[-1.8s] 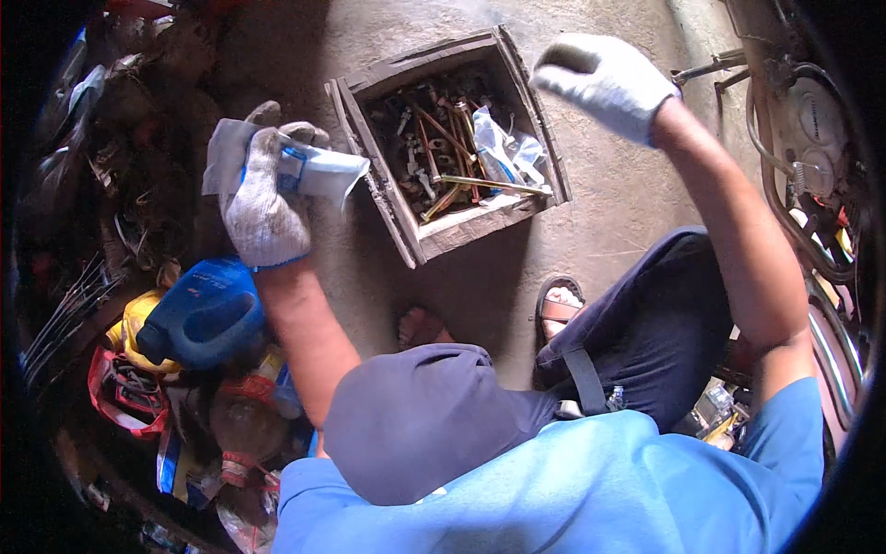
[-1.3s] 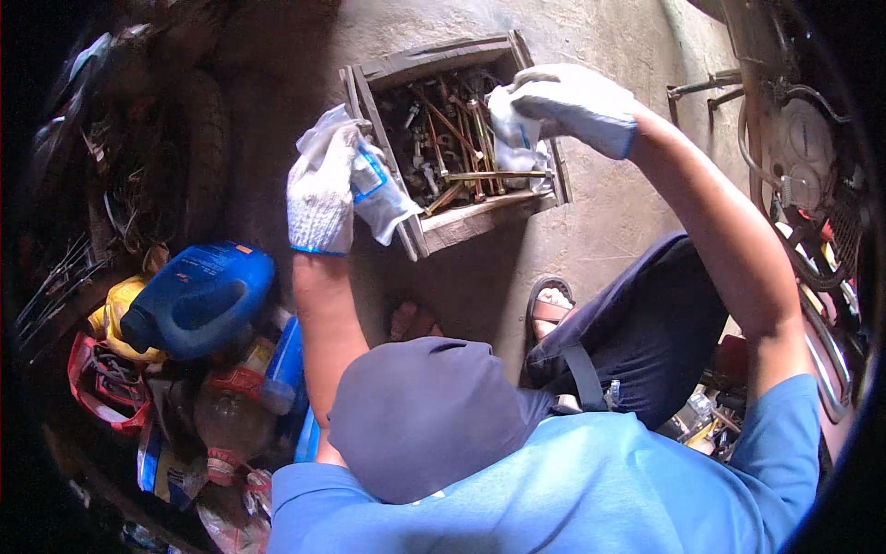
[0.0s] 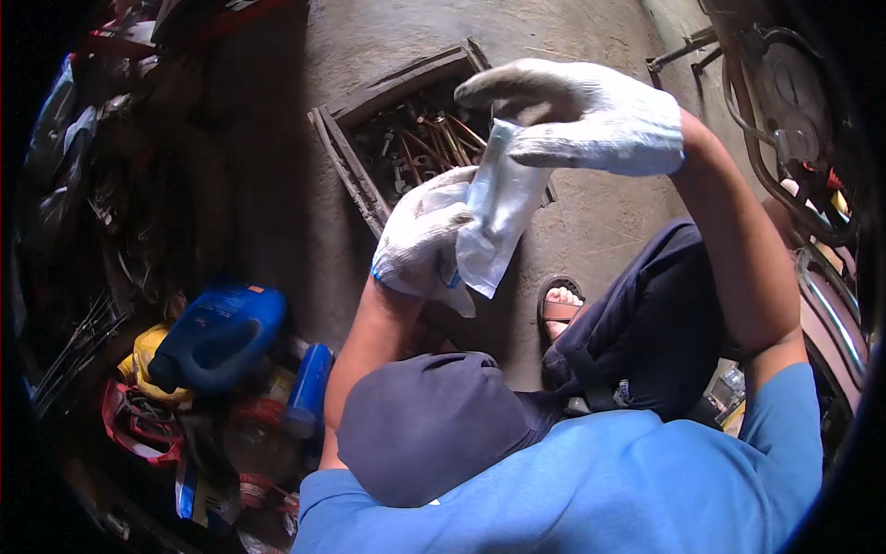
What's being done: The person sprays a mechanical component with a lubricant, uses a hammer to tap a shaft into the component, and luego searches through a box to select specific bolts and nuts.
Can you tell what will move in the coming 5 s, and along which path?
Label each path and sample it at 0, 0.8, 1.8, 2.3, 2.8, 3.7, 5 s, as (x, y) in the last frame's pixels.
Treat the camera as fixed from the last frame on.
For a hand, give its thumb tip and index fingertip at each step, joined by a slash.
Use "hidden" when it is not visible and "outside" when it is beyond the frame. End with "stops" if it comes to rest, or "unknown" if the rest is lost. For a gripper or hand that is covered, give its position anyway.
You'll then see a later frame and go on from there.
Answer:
plastic parts packet with blue label: (450, 284) (437, 260) (357, 286) (280, 280) (337, 257) hidden hidden
plastic parts packet with blue label: (498, 205) (469, 185) (340, 191) (248, 201) (308, 238) (338, 213) (340, 211)
left hand: (474, 216)/(493, 170) (458, 201)/(452, 165) (339, 237)/(342, 187) (229, 259)/(244, 229) (256, 250)/(274, 233) (321, 181)/(307, 195) (322, 185)/(310, 194)
right hand: (510, 135)/(472, 99) (500, 135)/(479, 123) (546, 103)/(528, 73) (571, 142)/(550, 107) (520, 147)/(508, 122) (453, 183)/(431, 178) (412, 161)/(401, 152)

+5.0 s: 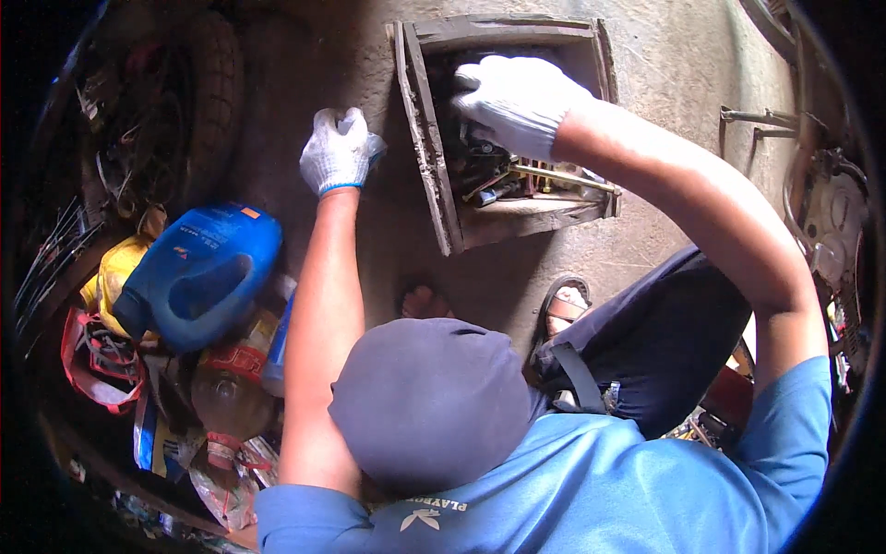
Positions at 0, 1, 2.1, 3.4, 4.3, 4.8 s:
right hand: (484, 119)/(474, 105) (533, 123)/(517, 103) (547, 104)/(527, 103) (479, 155)/(460, 139) (492, 153)/(513, 130) (501, 186)/(498, 174)

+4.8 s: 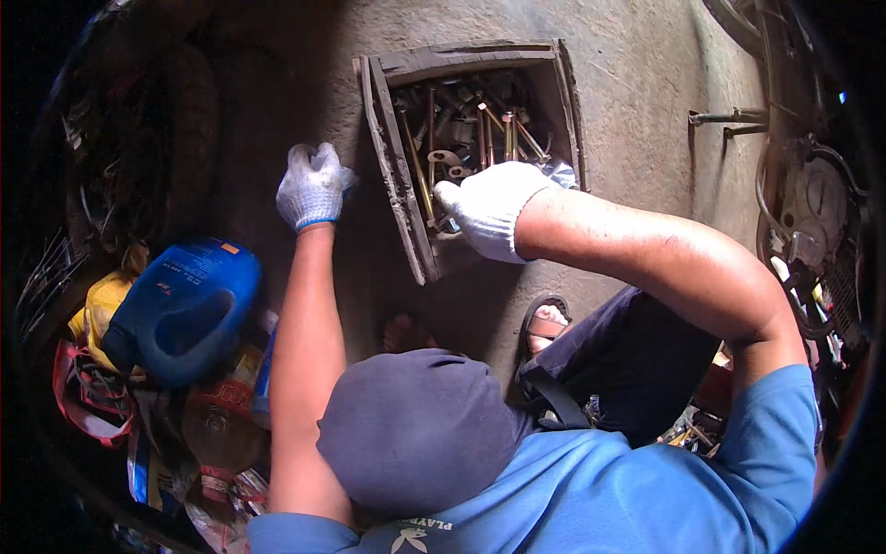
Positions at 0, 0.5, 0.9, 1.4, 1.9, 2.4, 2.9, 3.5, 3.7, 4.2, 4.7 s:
small crumpled clear plastic bag: (561, 176) (561, 176) (561, 176) (561, 176) (542, 180) (579, 199) (612, 121) (556, 71) (529, 76) (506, 90) (516, 83)
right hand: (472, 213)/(469, 200) (484, 109)/(484, 106) (509, 127)/(517, 125) (564, 159)/(567, 144) (583, 192)/(576, 181) (620, 204)/(616, 189) (656, 127)/(652, 116) (603, 80)/(585, 66) (579, 87)/(561, 74) (550, 110)/(528, 99) (511, 223)/(479, 218)

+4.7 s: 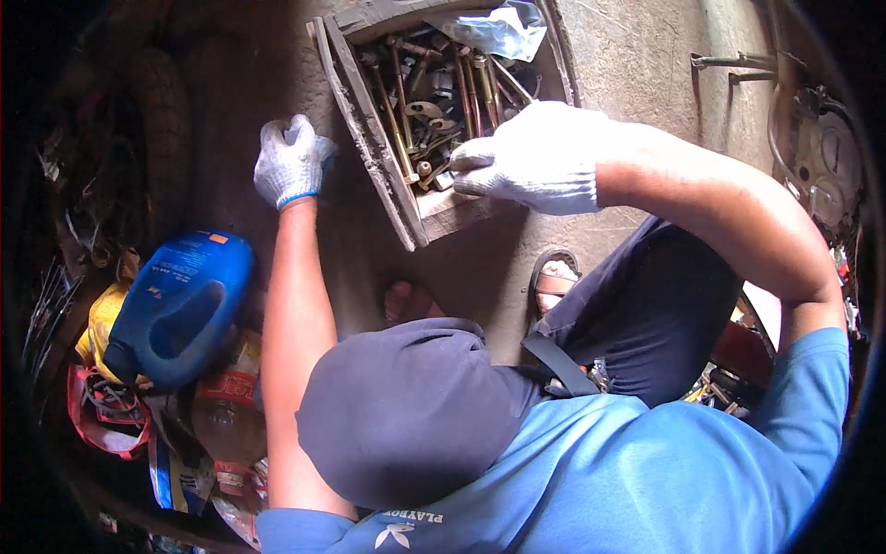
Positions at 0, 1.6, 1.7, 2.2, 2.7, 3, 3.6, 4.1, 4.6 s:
long copper-colored bolt: (401, 94) (401, 94) (401, 94) (401, 94) (401, 94) (401, 94) (401, 94) (426, 101) hidden
right hand: (500, 176)/(465, 174) (482, 184)/(430, 185) (474, 183)/(424, 183) (537, 169)/(511, 162) (534, 152)/(486, 148) (484, 163)/(446, 157) (444, 132)/(419, 121) (502, 139)/(476, 125) (469, 126)/(451, 116)

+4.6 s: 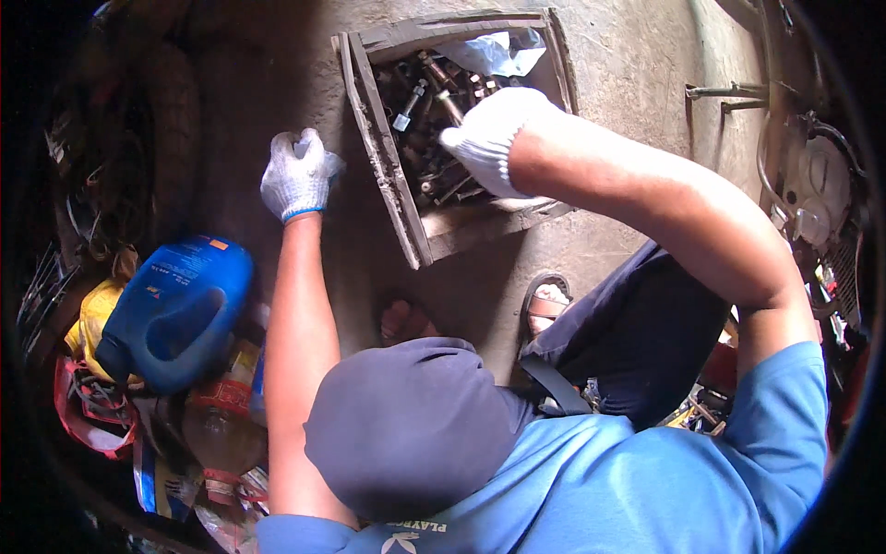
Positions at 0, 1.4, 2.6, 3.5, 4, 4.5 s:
plastic parts packet with blue label: hidden (341, 217) (392, 175) (583, 187) (592, 185) (570, 187)
plastic parts packet with blue label: (334, 165) (333, 152) (482, 150) (573, 225) (555, 223) (547, 227)
left hand: (310, 133)/(293, 141) (294, 188)/(299, 145) (322, 146)/(349, 104) (440, 193)/(445, 184) (453, 205)/(471, 181) (503, 132)/(525, 117)
right hand: (476, 151)/(459, 140) (434, 195)/(419, 157) (475, 207)/(459, 171) (610, 211)/(603, 192) (593, 212)/(581, 184) (589, 208)/(584, 192)

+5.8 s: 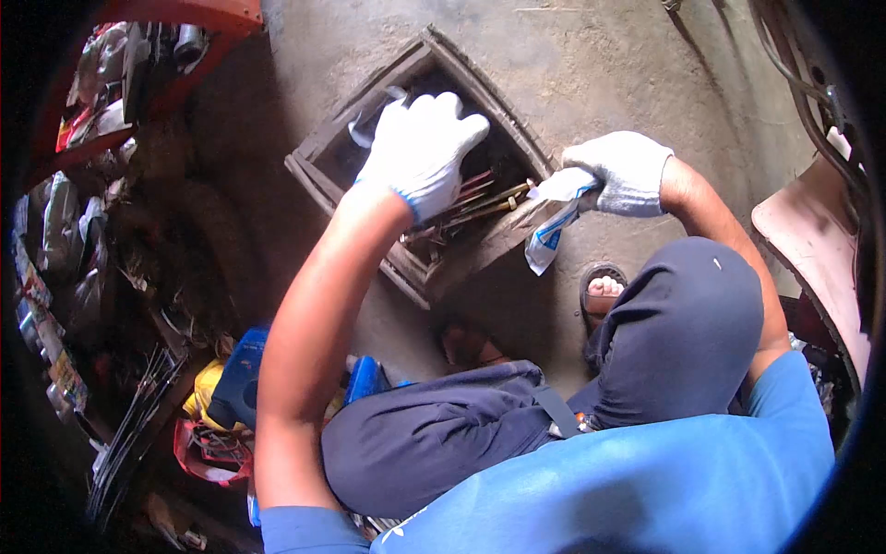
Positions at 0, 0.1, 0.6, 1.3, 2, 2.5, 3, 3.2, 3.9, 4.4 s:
plastic parts packet with blue label: (565, 184) (563, 186) (564, 186) (566, 187) (567, 185) (584, 180) (564, 7) outside (379, 144) (379, 144)
plastic parts packet with blue label: (551, 233) (550, 235) (550, 233) (551, 234) (553, 234) (563, 235) (489, 89) (405, 85) (365, 164) (365, 164)
left hand: (448, 164)/(468, 132) (434, 191)/(455, 155) (478, 238)/(497, 205) (507, 224)/(509, 187) (434, 177)/(408, 165) (531, 204)/(508, 158) (541, 230)/(514, 187) (541, 238)/(522, 196) (509, 209)/(482, 178) (456, 202)/(461, 174)
right hand: (585, 199)/(575, 179) (584, 200)/(574, 179) (585, 197)/(574, 178) (585, 198)/(574, 176) (586, 200)/(574, 177) (599, 208)/(581, 177) (560, 77)/(553, 45) (480, 51)/(476, 10) (428, 126)/(421, 111) (389, 122)/(375, 100)

